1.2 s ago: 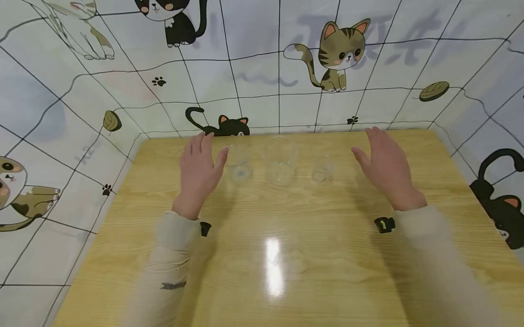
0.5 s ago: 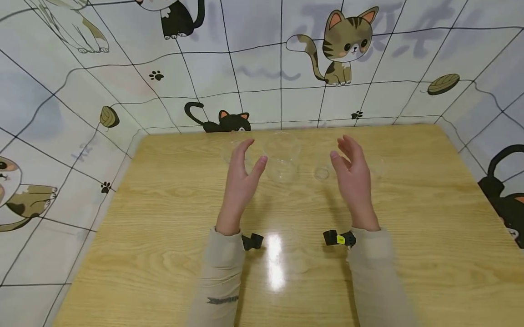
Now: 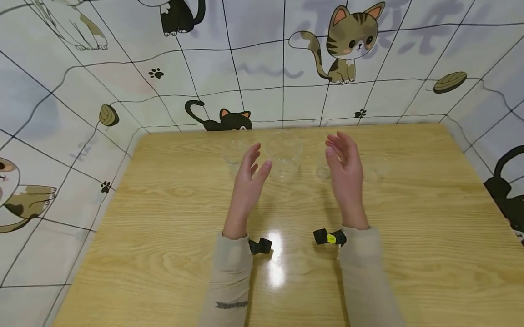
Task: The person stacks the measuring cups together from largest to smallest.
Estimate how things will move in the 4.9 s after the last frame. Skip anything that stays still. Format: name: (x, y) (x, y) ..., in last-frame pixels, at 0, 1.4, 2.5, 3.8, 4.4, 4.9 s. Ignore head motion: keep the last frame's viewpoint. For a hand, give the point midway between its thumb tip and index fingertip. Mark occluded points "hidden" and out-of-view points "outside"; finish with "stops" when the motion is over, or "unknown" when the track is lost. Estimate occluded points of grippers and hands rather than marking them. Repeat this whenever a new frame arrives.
left hand: (268, 152) (277, 161) (276, 165) stops
right hand: (335, 140) (303, 155) (305, 156) stops

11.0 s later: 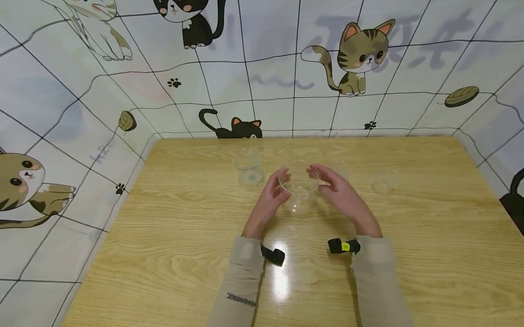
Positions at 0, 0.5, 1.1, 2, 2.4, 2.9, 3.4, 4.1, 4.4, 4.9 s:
left hand: (293, 178) (292, 179) (292, 180) (293, 180) (293, 180) (290, 177) (291, 178) (288, 172) (287, 170) (281, 166)
right hand: (317, 175) (315, 181) (315, 183) (313, 186) (310, 185) stops

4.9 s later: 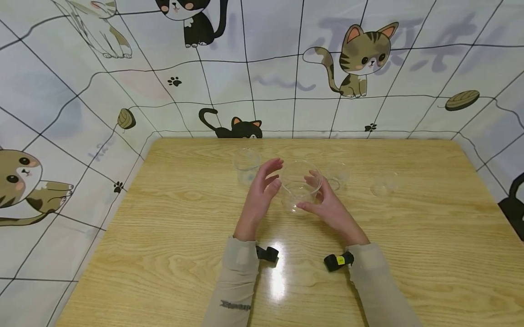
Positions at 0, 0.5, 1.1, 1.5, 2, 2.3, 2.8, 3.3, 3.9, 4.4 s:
left hand: (283, 168) (273, 165) (256, 160) (246, 159) (246, 161) (247, 162) (251, 166) (252, 170) (252, 173) (247, 170)

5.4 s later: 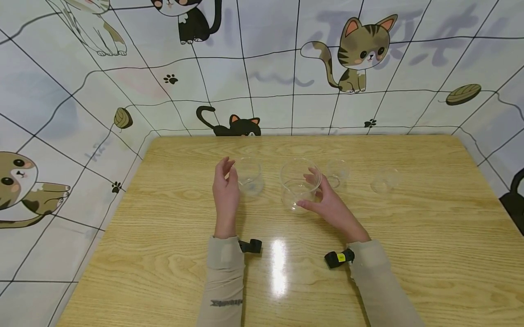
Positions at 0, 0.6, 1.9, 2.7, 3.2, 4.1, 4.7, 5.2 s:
left hand: (234, 162) (252, 164) (249, 164) (251, 166) (252, 168) (254, 168) (256, 168) (253, 164)

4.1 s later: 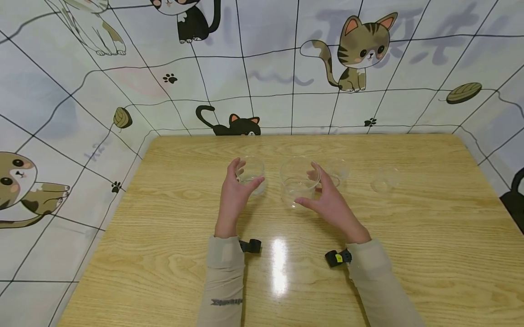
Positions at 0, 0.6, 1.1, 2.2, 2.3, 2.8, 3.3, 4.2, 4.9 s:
medium clear measuring cup with bluish base: (252, 176) (253, 175) (252, 173) (249, 164) (249, 163) (249, 161) (253, 160) (261, 160) (266, 160)
left hand: (253, 167) (256, 168) (253, 164) (251, 156) (251, 156) (250, 155) (254, 154) (261, 154) (268, 155)

